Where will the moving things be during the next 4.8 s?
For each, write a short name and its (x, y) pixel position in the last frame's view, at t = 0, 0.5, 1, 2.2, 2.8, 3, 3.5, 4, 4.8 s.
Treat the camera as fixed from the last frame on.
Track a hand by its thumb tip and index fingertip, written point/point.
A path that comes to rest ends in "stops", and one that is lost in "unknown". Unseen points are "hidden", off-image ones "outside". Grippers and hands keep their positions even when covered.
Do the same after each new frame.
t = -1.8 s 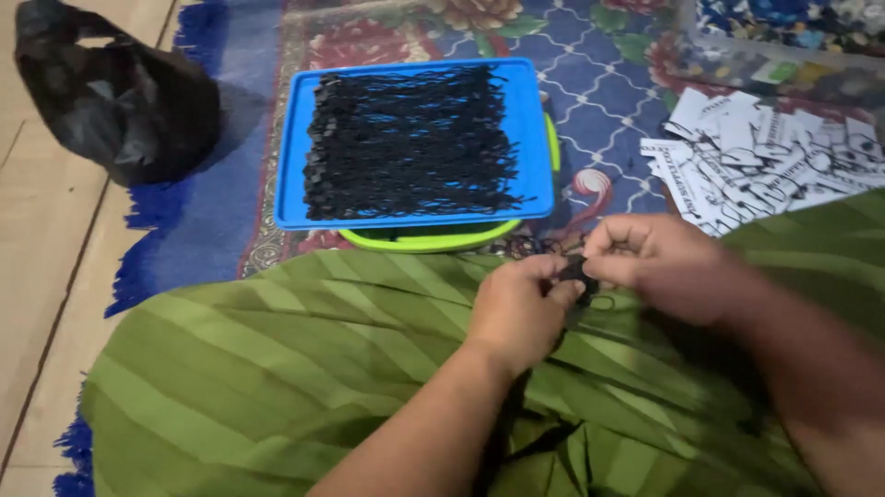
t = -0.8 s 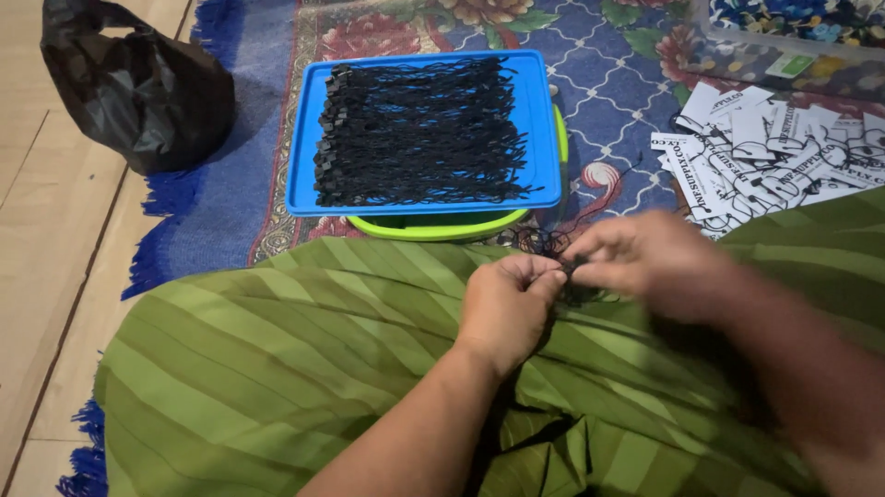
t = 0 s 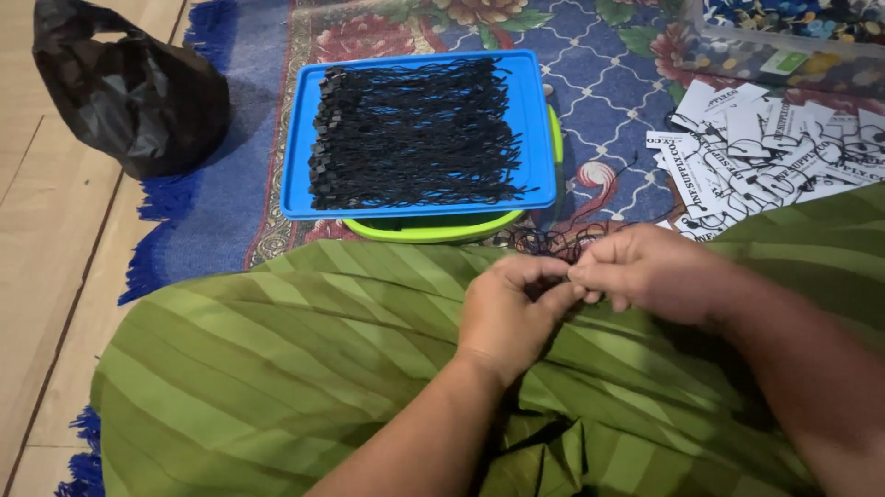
black hang-tag string: (571, 277) (562, 271) (554, 223) (559, 275) (464, 170) (451, 149) (422, 100) (418, 100) hidden
left hand: (572, 293)/(568, 282) (549, 277)/(550, 280) (471, 235)/(473, 237) (546, 272)/(558, 263) (361, 172)/(367, 173) (343, 151)/(352, 152) (329, 101)/(331, 103) (331, 107)/(339, 110) (543, 252)/(548, 248)
right hand: (581, 277)/(585, 302) (582, 301)/(542, 265) (641, 222)/(639, 227) (564, 304)/(519, 235) (572, 182)/(560, 180) (556, 156)/(554, 159) (511, 104)/(510, 105) (506, 92)/(496, 97) (590, 305)/(592, 296)

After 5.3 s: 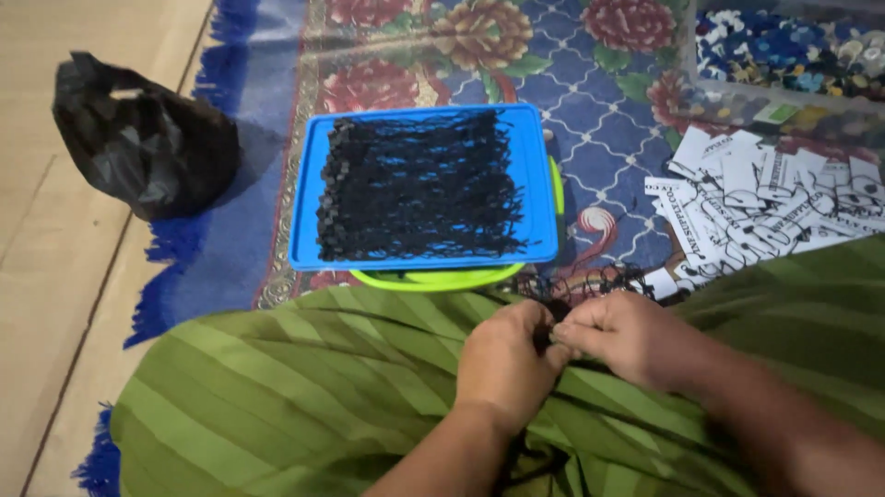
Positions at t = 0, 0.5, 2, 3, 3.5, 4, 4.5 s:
black hang-tag string: (550, 333) (565, 335) (557, 318) (557, 325) (550, 321) (543, 309) (464, 225)
left hand: (559, 355)/(546, 336) (552, 343)/(552, 345) (547, 322)/(549, 335) (543, 337)/(550, 352) (535, 322)/(542, 333) (508, 319)/(508, 317) (378, 229)/(388, 225)
right hand: (565, 336)/(584, 365) (587, 366)/(536, 296) (577, 324)/(561, 323) (570, 361)/(543, 322) (555, 363)/(529, 283) (589, 309)/(580, 326) (670, 249)/(657, 255)

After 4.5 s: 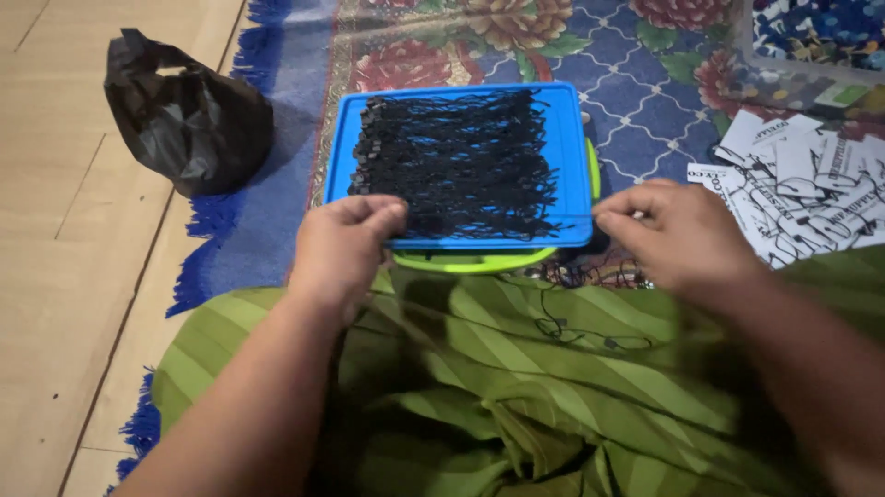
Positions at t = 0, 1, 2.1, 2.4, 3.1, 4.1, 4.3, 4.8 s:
black hang-tag string: (498, 214) (454, 157) hidden hidden hidden hidden hidden hidden
black hang-tag string: hidden hidden hidden hidden (591, 280) (614, 277) (598, 294) (536, 290)
white printed paper tag: hidden hidden (708, 275) (708, 275) (598, 286) (650, 287) (617, 285) (735, 214)
left hand: (410, 217)/(420, 213) (361, 165)/(361, 161) (596, 340)/(592, 334) (606, 347)/(599, 302) (587, 306)/(586, 309) (635, 322)/(602, 263) (589, 297)/(597, 288) (518, 288)/(521, 274)
right hand: (723, 244)/(707, 250) (558, 166)/(544, 165) (634, 324)/(619, 305) (647, 319)/(645, 326) (625, 289)/(612, 277) (663, 266)/(646, 260) (622, 302)/(598, 283) (770, 228)/(761, 202)

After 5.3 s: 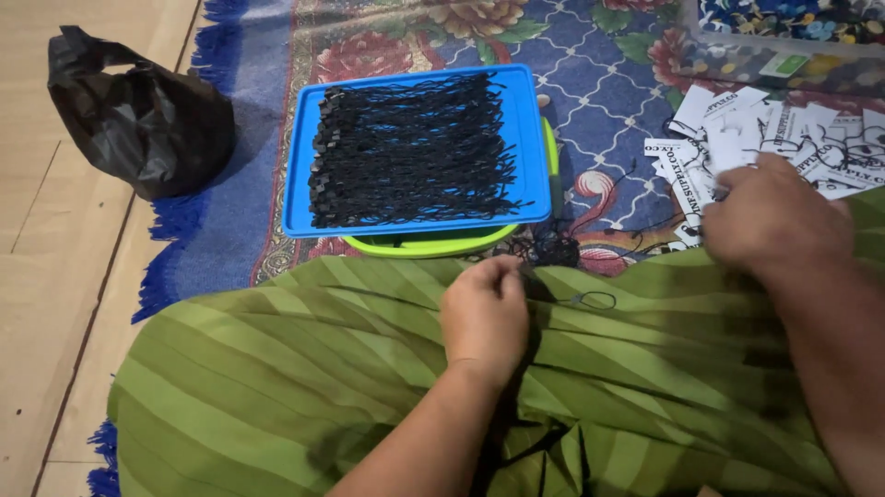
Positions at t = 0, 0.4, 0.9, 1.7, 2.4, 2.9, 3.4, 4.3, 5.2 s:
black hang-tag string: (530, 280) (571, 281) (563, 232) (541, 254) (423, 155) (412, 130) hidden hidden hidden
white printed paper tag: (729, 152) (698, 146) stops
left hand: (508, 279)/(515, 270) (559, 281)/(572, 271) (479, 259)/(484, 249) (515, 254)/(516, 241) (323, 161)/(332, 155) (320, 136)/(329, 139) (348, 137)/(351, 134) (574, 301)/(566, 265) (555, 287)/(552, 256)
right hand: (723, 214)/(729, 178) (582, 307)/(558, 294) (653, 214)/(655, 208) (575, 278)/(560, 281) (527, 164)/(524, 154) (498, 133)/(494, 133) (597, 153)/(599, 138) (592, 281)/(582, 285) (637, 238)/(620, 235)

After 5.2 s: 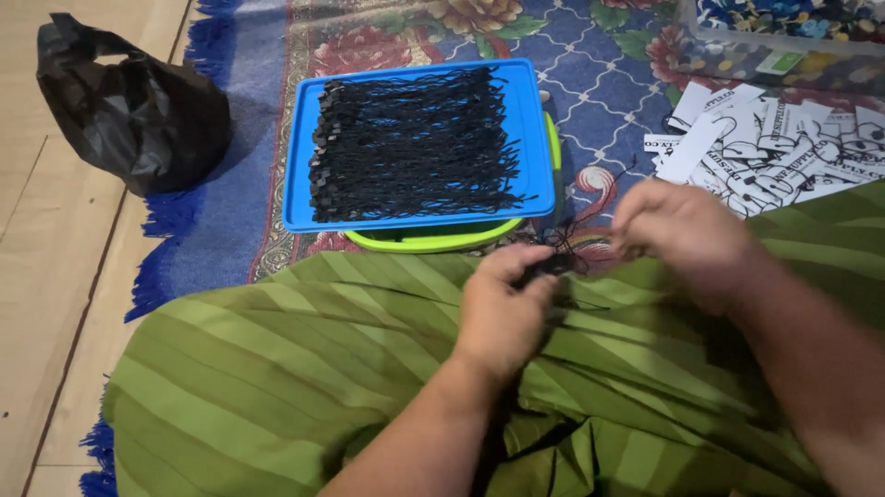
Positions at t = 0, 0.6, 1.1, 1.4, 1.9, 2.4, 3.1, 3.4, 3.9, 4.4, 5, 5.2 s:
black hang-tag string: (570, 255) (572, 273) (588, 248) (570, 257) (584, 224) (588, 249) (574, 239) (565, 226) (494, 199) (428, 158) (419, 150) (417, 149)
left hand: (552, 284)/(549, 254) (548, 282)/(554, 284) (552, 296)/(551, 288) (539, 282)/(542, 279) (520, 263)/(522, 272) (551, 282)/(552, 297) (528, 278)/(536, 271) (484, 271)/(497, 248) (386, 219)/(395, 204) (322, 173)/(331, 170) (322, 165)/(333, 163) (321, 166)/(332, 161)
right hand: (632, 236)/(616, 232) (605, 266)/(598, 289) (651, 197)/(638, 217) (610, 244)/(624, 267) (662, 186)/(658, 196) (642, 233)/(626, 240) (626, 208)/(619, 217) (643, 207)/(634, 212) (599, 187)/(613, 198) (530, 160)/(530, 156) (510, 153)/(508, 148) (512, 152)/(505, 146)

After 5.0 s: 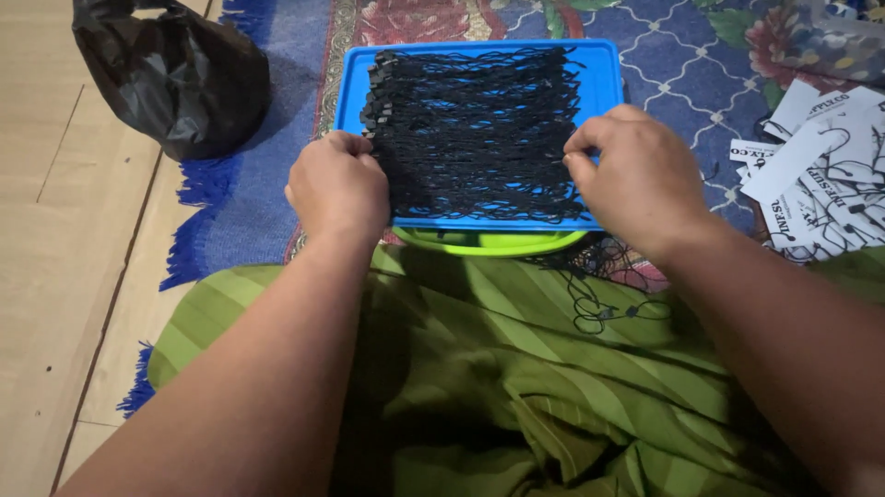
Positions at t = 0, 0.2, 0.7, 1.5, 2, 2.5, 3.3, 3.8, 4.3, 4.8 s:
black hang-tag string: hidden hidden hidden (606, 301) (605, 316) (608, 318) (627, 311) (633, 302) (610, 293) (628, 262)
left hand: (358, 159)/(370, 155) (357, 160)/(369, 154) (517, 218)/(510, 232) (589, 312)/(594, 319) (583, 317)/(572, 319) (600, 308)/(591, 319) (638, 327)/(649, 298) (636, 315)/(619, 290) (595, 306)/(601, 298) (551, 273)/(554, 271)
right hand: (578, 163)/(575, 155) (580, 161)/(570, 152) (695, 232)/(684, 235) (625, 298)/(606, 291) (623, 330)/(608, 326) (622, 331)/(611, 327) (646, 310)/(633, 324) (644, 282)/(630, 280) (630, 282)/(611, 270) (746, 216)/(733, 208)

